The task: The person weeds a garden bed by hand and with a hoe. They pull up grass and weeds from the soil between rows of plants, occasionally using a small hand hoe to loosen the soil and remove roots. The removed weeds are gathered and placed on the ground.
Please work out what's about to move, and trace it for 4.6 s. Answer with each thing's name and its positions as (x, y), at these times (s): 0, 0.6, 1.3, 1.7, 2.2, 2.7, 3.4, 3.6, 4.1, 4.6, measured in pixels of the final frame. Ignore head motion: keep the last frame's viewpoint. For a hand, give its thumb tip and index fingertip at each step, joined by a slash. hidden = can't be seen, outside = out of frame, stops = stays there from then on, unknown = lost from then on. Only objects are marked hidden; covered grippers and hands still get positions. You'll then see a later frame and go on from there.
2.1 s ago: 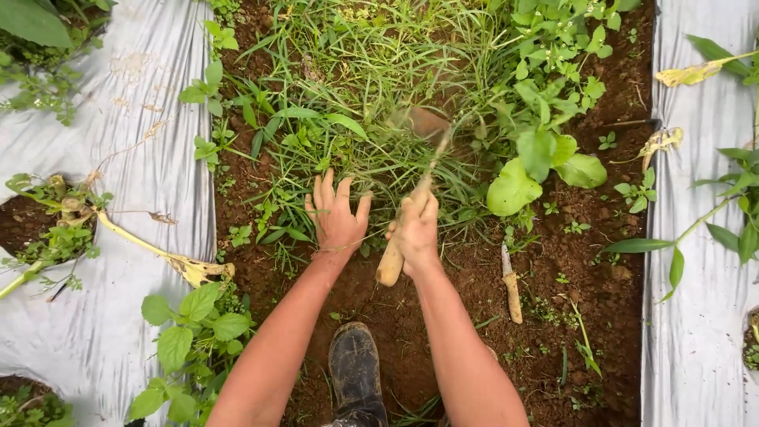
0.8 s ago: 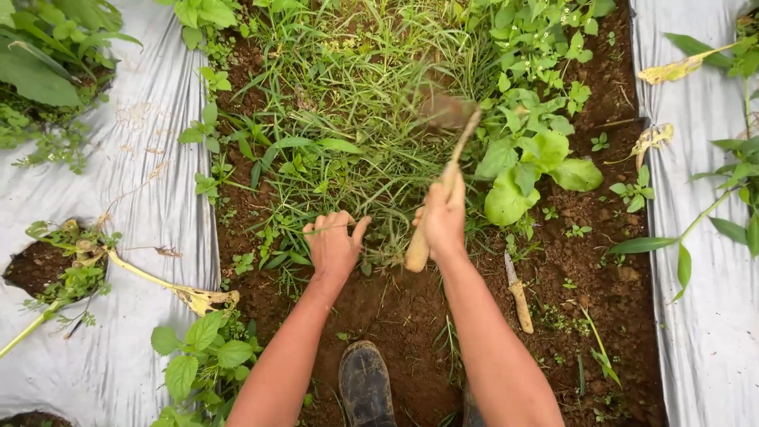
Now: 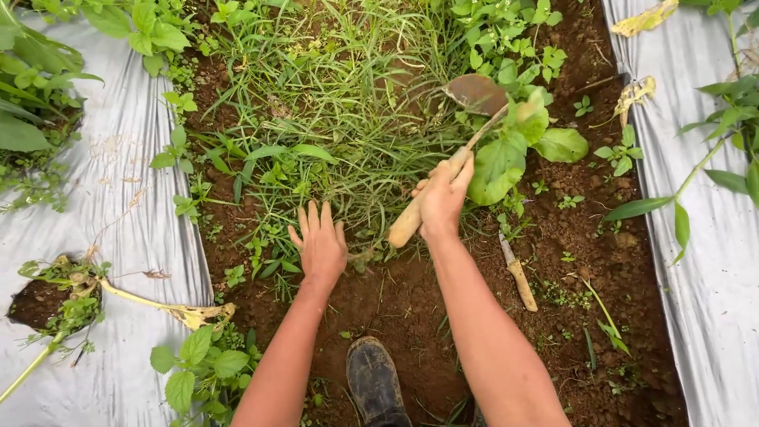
hand hoe with wooden handle: (464, 152) (465, 155) (420, 168) (437, 162) (413, 170) (404, 167) (433, 151) (464, 152) (402, 176) (401, 168)
left hand: (339, 224)/(326, 205) (343, 225)/(328, 204) (341, 223)/(327, 200) (340, 222)/(326, 200) (373, 200)/(378, 186) (361, 198)/(366, 190) (335, 214)/(331, 203) (337, 215)/(332, 202) (333, 219)/(330, 206) (332, 222)/(331, 209)
right hand: (445, 161)/(460, 157) (439, 164)/(456, 159) (411, 179)/(430, 170) (426, 165)/(435, 158) (403, 178)/(412, 169) (396, 184)/(408, 177) (425, 155)/(431, 151) (437, 164)/(453, 158) (395, 188)/(407, 181) (390, 190)/(401, 182)

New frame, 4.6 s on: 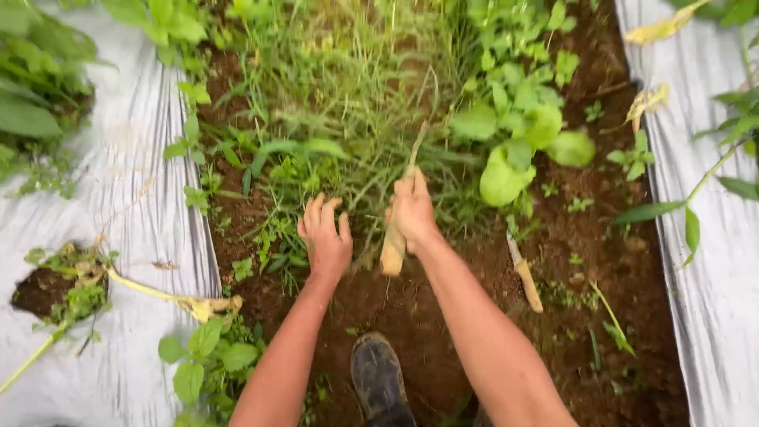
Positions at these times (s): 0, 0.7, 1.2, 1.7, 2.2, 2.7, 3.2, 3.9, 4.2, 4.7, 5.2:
hand hoe with wooden handle: (410, 170) (435, 172) (434, 185) stops
small knife with wooden handle: (522, 268) (522, 268) (522, 268) (515, 273) (447, 248) (438, 200) (444, 184) (408, 179) (412, 190) (422, 173) (393, 166)
bunch of grass weeds: hidden hidden hidden hidden hidden hidden (370, 136) (370, 136) (373, 123) (356, 128) (345, 139)
left hand: (340, 222)/(340, 209) (376, 164)/(368, 147) (395, 171)/(395, 155) (389, 201)/(390, 180) (368, 228)/(368, 211) (370, 211)/(370, 199) (390, 178)/(391, 172) (368, 158)/(362, 144) (384, 155)/(390, 146) (367, 157)/(363, 144) (359, 146)/(344, 159)
right hand: (401, 191)/(411, 184) (427, 183)/(439, 175) (438, 219)/(437, 210) (510, 277)/(529, 257) (445, 257)/(446, 242) (421, 204)/(437, 191) (428, 192)/(435, 192) (408, 188)/(416, 172) (409, 203)/(415, 194) (420, 187)/(422, 177) (395, 171)/(398, 160)

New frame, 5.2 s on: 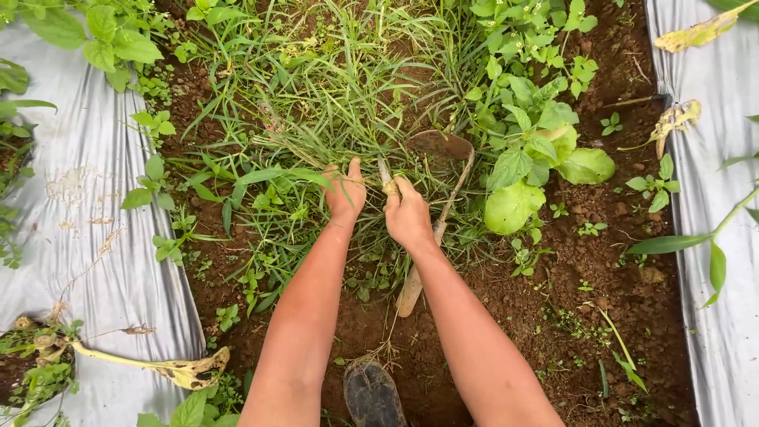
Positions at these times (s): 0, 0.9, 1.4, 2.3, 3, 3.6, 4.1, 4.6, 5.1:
small knife with wooden handle: (390, 187) (377, 182) (380, 181) (382, 187) (385, 178) (387, 187) (393, 186) (398, 182) (404, 172)
bunch of grass weeds: (336, 154) (342, 162) (341, 161) (332, 161) (343, 123) (313, 152) (318, 153) (344, 138) (355, 139)
left hand: (352, 159)/(336, 170) (356, 157)/(350, 154) (352, 165)/(344, 166) (337, 170)/(334, 173) (358, 150)/(335, 141) (346, 167)/(326, 165) (343, 176)/(345, 187) (344, 178)/(342, 152) (352, 165)/(349, 155)
right hand: (392, 195)/(396, 179) (377, 188)/(383, 172) (380, 188)/(385, 172) (386, 198)/(386, 180) (391, 183)/(385, 165) (390, 194)/(387, 177) (393, 194)/(394, 182) (405, 187)/(400, 174) (410, 180)/(401, 168)

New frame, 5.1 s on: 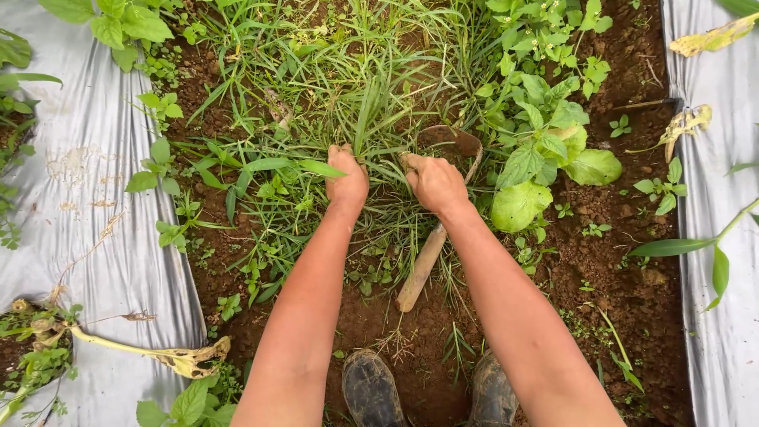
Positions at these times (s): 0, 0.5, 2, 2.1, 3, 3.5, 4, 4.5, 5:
small knife with wooden handle: (408, 165) (406, 165) (411, 184) (410, 187) (395, 169) (415, 180) (416, 185) (410, 178) (428, 194)
bunch of grass weeds: (359, 130) (358, 135) (349, 134) (349, 138) (325, 145) (327, 136) (384, 123) (374, 127) (341, 149)
left hand: (355, 157)/(352, 147) (359, 168)/(349, 154) (364, 171)/(353, 177) (364, 170)/(357, 181) (351, 175)/(334, 187) (361, 170)/(344, 171) (390, 159)/(377, 148) (384, 162)/(372, 154) (367, 184)/(342, 175)
right hand: (412, 174)/(403, 161) (407, 166)/(402, 168) (415, 190)/(406, 180) (413, 191)/(404, 181) (403, 184)/(394, 172) (422, 188)/(420, 175) (420, 184)/(419, 178) (411, 182)/(408, 175) (439, 202)/(435, 190)

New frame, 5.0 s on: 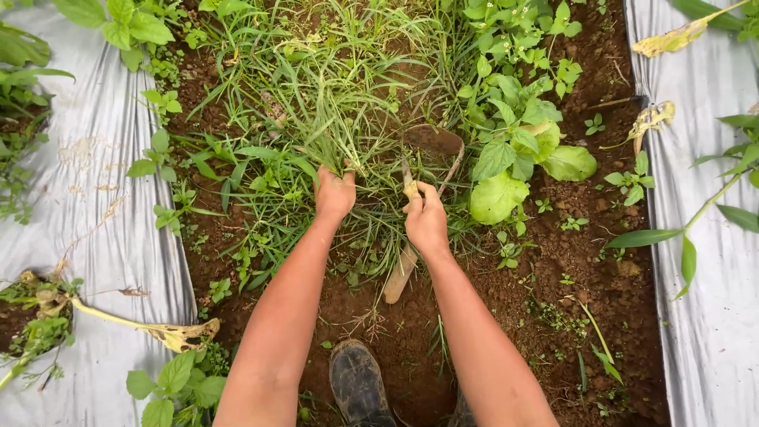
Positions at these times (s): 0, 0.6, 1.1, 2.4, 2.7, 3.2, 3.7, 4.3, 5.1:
hand hoe with wooden handle: (431, 205) (432, 206) (469, 215) stops
small knife with wooden handle: (410, 187) (454, 184) (501, 195) (431, 164) (430, 170) (424, 188) (418, 186) (406, 187) (430, 196)
bunch of grass weeds: (328, 145) (351, 141) (367, 137) (393, 130) (386, 138) (374, 139) (373, 143) (341, 140) (389, 139)
left hand: (353, 178)/(330, 170) (365, 183)/(361, 178) (380, 173)/(371, 168) (393, 163)/(381, 148) (392, 171)/(375, 157) (392, 166)/(369, 160) (390, 167)/(372, 165) (365, 165)/(351, 163) (395, 176)/(377, 159)
right hand: (419, 194)/(417, 184) (427, 190)/(452, 184) (478, 195)/(501, 191) (435, 170)/(435, 153) (435, 170)/(435, 156) (424, 198)/(425, 177) (419, 194)/(419, 175) (412, 197)/(413, 179) (433, 202)/(435, 192)

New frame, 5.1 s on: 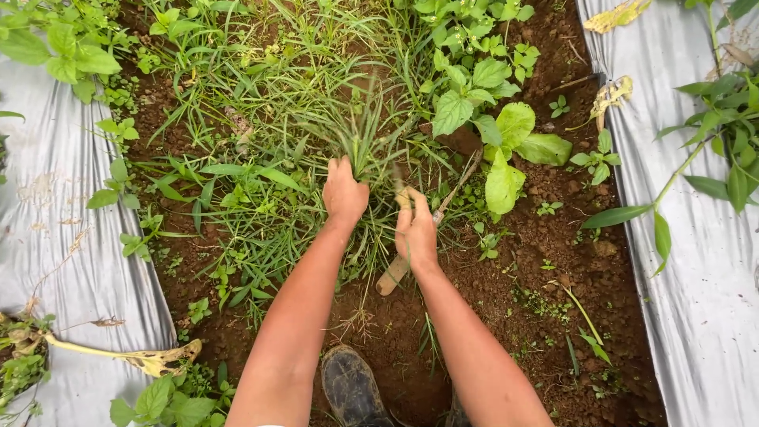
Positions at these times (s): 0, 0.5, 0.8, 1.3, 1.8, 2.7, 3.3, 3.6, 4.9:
hand hoe with wooden handle: (445, 205) (445, 205) (445, 205) (445, 205) (445, 205) (445, 205) (452, 218) (458, 224) (458, 224)
small knife with wooden handle: (402, 196) (412, 198) (396, 199) (388, 195) (380, 191) (369, 240) (413, 239) (423, 256) (381, 256)
bunch of grass weeds: (358, 142) (382, 157) (355, 148) (339, 154) (327, 158) (307, 187) (339, 191) (369, 206) (335, 195)
left hand: (368, 178)/(349, 163) (393, 188)/(360, 166) (358, 180)/(345, 167) (355, 179)/(349, 180) (348, 181)/(329, 181) (322, 227)/(310, 210) (354, 224)/(333, 210) (368, 240)/(350, 209) (352, 215)/(337, 215)
right hand: (405, 201)/(407, 190) (417, 211)/(419, 192) (400, 211)/(401, 194) (391, 203)/(390, 186) (385, 202)/(383, 184) (373, 252)/(371, 229) (410, 251)/(418, 231) (421, 270)/(428, 247) (381, 273)/(382, 250)

